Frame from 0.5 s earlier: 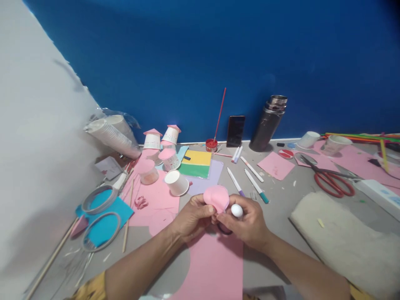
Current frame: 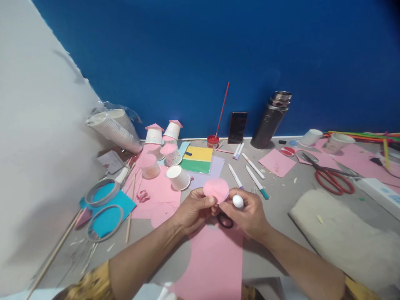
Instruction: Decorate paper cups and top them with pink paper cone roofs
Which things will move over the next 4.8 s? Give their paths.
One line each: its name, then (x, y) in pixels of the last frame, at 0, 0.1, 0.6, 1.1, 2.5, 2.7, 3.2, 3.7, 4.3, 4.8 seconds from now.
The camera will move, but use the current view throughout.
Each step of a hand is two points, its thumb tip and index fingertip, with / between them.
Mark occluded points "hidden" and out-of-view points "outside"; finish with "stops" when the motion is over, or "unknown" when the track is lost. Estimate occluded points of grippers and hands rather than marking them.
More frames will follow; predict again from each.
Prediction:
pink paper cone: (216, 189) (216, 189) (215, 188) (216, 186) (216, 185) (216, 183) (216, 184) (217, 184) (215, 182) (212, 180)
white glue stick: (238, 202) (238, 201) (239, 193) (240, 191) (240, 188) (239, 188) (238, 185) (243, 181) (240, 186) (241, 184)
left hand: (217, 200)/(217, 201) (218, 200)/(217, 201) (218, 196)/(217, 196) (219, 196)/(218, 196) (221, 200)/(219, 195) (221, 197)/(221, 194) (213, 186)/(213, 198) (211, 186)/(208, 195) (219, 191)/(217, 189) (214, 187)/(212, 188)
right hand: (218, 204)/(224, 209) (219, 204)/(227, 210) (221, 197)/(223, 204) (221, 192)/(233, 202) (221, 192)/(228, 198) (222, 189)/(229, 196) (222, 188)/(229, 195) (231, 183)/(238, 191) (220, 185)/(227, 190) (222, 183)/(227, 188)

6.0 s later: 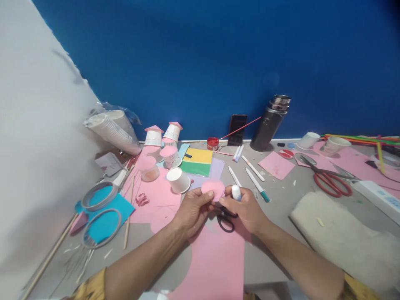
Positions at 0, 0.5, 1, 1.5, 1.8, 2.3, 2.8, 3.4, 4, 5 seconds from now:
left hand: (218, 193)/(215, 196) (219, 194)/(218, 192) (222, 201)/(222, 193) (219, 195)/(216, 197) (219, 195)/(216, 196) (215, 190)/(215, 197) (221, 198)/(215, 199) (221, 201)/(217, 201) (220, 198)/(212, 203) (218, 195)/(213, 199)
right hand: (217, 199)/(223, 202) (217, 200)/(223, 203) (218, 197)/(227, 206) (224, 198)/(223, 199) (225, 199)/(227, 202) (221, 194)/(232, 203) (223, 191)/(233, 201) (223, 198)/(223, 200) (221, 198)/(226, 204) (219, 199)/(227, 204)

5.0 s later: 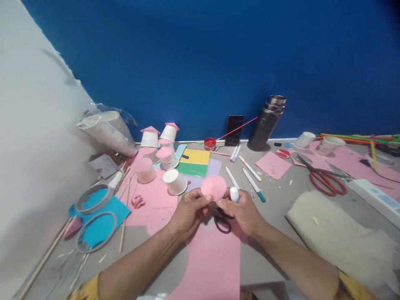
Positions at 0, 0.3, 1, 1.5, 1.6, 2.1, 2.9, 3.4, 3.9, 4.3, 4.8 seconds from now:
pink paper cone: (214, 187) (214, 187) (217, 188) (218, 186) (218, 187) (219, 185) (210, 192) (211, 192) (212, 190) (210, 188) (210, 195)
white glue stick: (234, 195) (234, 195) (235, 196) (237, 196) (237, 197) (238, 195) (230, 190) (225, 198) (225, 200) (216, 198) (237, 179)
right hand: (215, 200)/(224, 206) (215, 201)/(225, 207) (215, 201)/(225, 207) (214, 199)/(226, 207) (213, 199)/(221, 207) (215, 196)/(224, 203) (225, 193)/(223, 184) (222, 198)/(219, 196) (220, 199)/(218, 198) (224, 200)/(214, 199) (233, 181)/(233, 178)

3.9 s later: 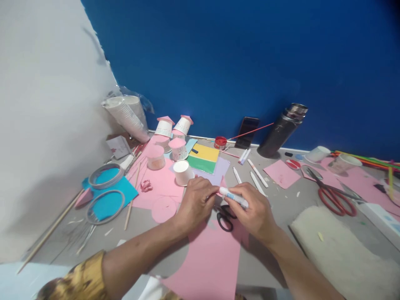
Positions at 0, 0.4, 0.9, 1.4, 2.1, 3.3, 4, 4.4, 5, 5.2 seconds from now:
pink paper cone: (221, 187) (218, 184) (218, 190) (215, 179) (215, 174) (221, 172) (219, 171) (222, 174) (218, 171) (217, 172)
white glue stick: (234, 197) (225, 194) (249, 179) (230, 189) (212, 201) (214, 203) (216, 201) (214, 206) stops
left hand: (214, 191)/(222, 195) (214, 193)/(222, 197) (216, 194)/(224, 196) (219, 183)/(215, 184) (215, 179)/(206, 181) (225, 176)/(211, 180) (223, 175)/(211, 178) (225, 178)/(213, 181) (221, 175)/(210, 178) (218, 176)/(209, 178)
right hand: (229, 195)/(227, 194) (233, 197)/(224, 194) (244, 181)/(244, 178) (237, 189)/(227, 194) (215, 203)/(211, 210) (221, 208)/(220, 220) (209, 215)/(219, 214) (215, 215)/(218, 225) (212, 215)/(217, 218) (213, 217)/(218, 225)

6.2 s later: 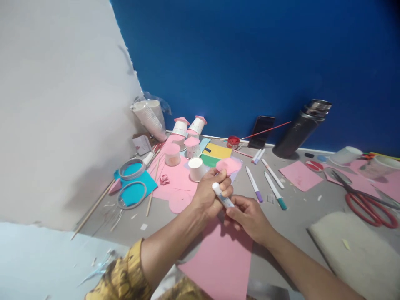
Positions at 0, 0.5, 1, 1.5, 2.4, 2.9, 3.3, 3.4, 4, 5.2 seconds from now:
pink paper cone: (229, 167) (230, 162) (238, 179) (239, 185) (238, 184) (238, 187) (238, 187) (238, 187) (242, 192) (243, 186)
white glue stick: (223, 196) (230, 194) (273, 182) (260, 187) (252, 196) (255, 194) (255, 194) (254, 195) (278, 173) hidden
left hand: (231, 169)/(220, 173) (233, 168)/(223, 170) (231, 182)/(236, 185) (233, 186)/(240, 189) (234, 190)/(235, 194) (237, 191)/(237, 194) (238, 192)/(237, 196) (237, 193)/(236, 196) (240, 196)/(234, 194) (240, 193)/(234, 189)
right hand: (225, 206)/(230, 217) (234, 199)/(227, 201) (268, 182)/(268, 179) (254, 188)/(256, 187) (245, 198)/(246, 192) (249, 194)/(249, 191) (247, 193)/(251, 192) (246, 194)/(248, 193) (271, 180)/(273, 170) unknown

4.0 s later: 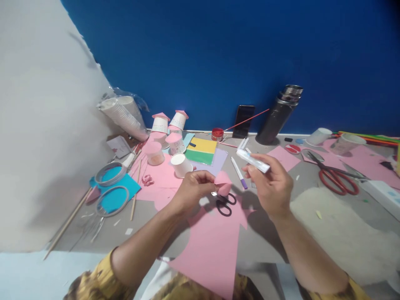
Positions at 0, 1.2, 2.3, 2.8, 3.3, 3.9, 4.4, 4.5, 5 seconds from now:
pink paper cone: (223, 183) (223, 177) (219, 169) (219, 171) (221, 170) (211, 165) (217, 171) stops
white glue stick: (252, 161) hidden (236, 191) (238, 191) (237, 191) (255, 157) (277, 165) (280, 166) (278, 171)
left hand: (221, 188)/(216, 186) (220, 184)/(215, 181) (216, 173)/(208, 179) (218, 175)/(211, 182) (221, 178)/(218, 181) (215, 171)/(207, 177) (220, 177)/(212, 180) (221, 178)/(214, 179) (221, 179)/(216, 180)

